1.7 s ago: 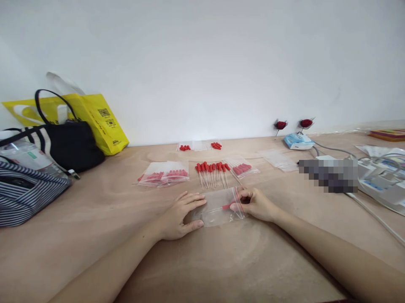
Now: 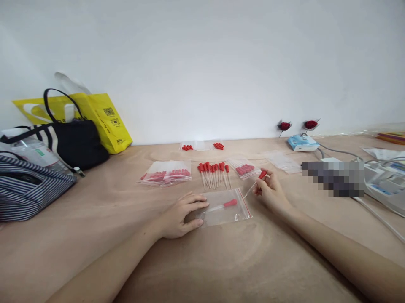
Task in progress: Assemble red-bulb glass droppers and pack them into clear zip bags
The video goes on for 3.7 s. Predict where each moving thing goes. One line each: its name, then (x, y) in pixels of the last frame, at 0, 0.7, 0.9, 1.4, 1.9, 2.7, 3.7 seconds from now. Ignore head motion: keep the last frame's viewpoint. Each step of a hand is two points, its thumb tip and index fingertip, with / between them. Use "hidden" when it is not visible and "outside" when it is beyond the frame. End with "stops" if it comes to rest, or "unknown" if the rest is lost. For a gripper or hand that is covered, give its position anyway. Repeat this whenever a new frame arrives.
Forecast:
red-bulb glass dropper: (256, 182) (236, 206) (237, 200) (228, 210) (223, 215) (226, 218) (226, 218)
red-bulb glass dropper: (228, 176) (228, 176) (228, 176) (228, 176) (228, 176) (228, 176) (241, 168)
right hand: (254, 179)/(259, 171) (240, 207)/(242, 207) (242, 198)/(242, 201) (241, 208)/(236, 212) (235, 214)/(230, 209) (241, 205)/(240, 203) (239, 165)/(239, 158)

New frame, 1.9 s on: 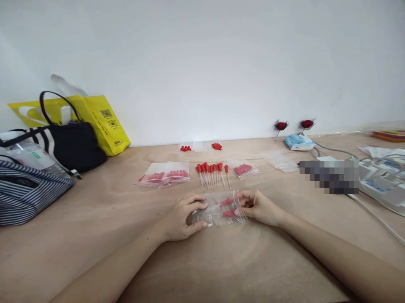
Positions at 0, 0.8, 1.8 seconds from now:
red-bulb glass dropper: (228, 177) (228, 177) (238, 168)
right hand: (233, 214)/(228, 209) (239, 205)/(238, 202) (237, 165)/(237, 158)

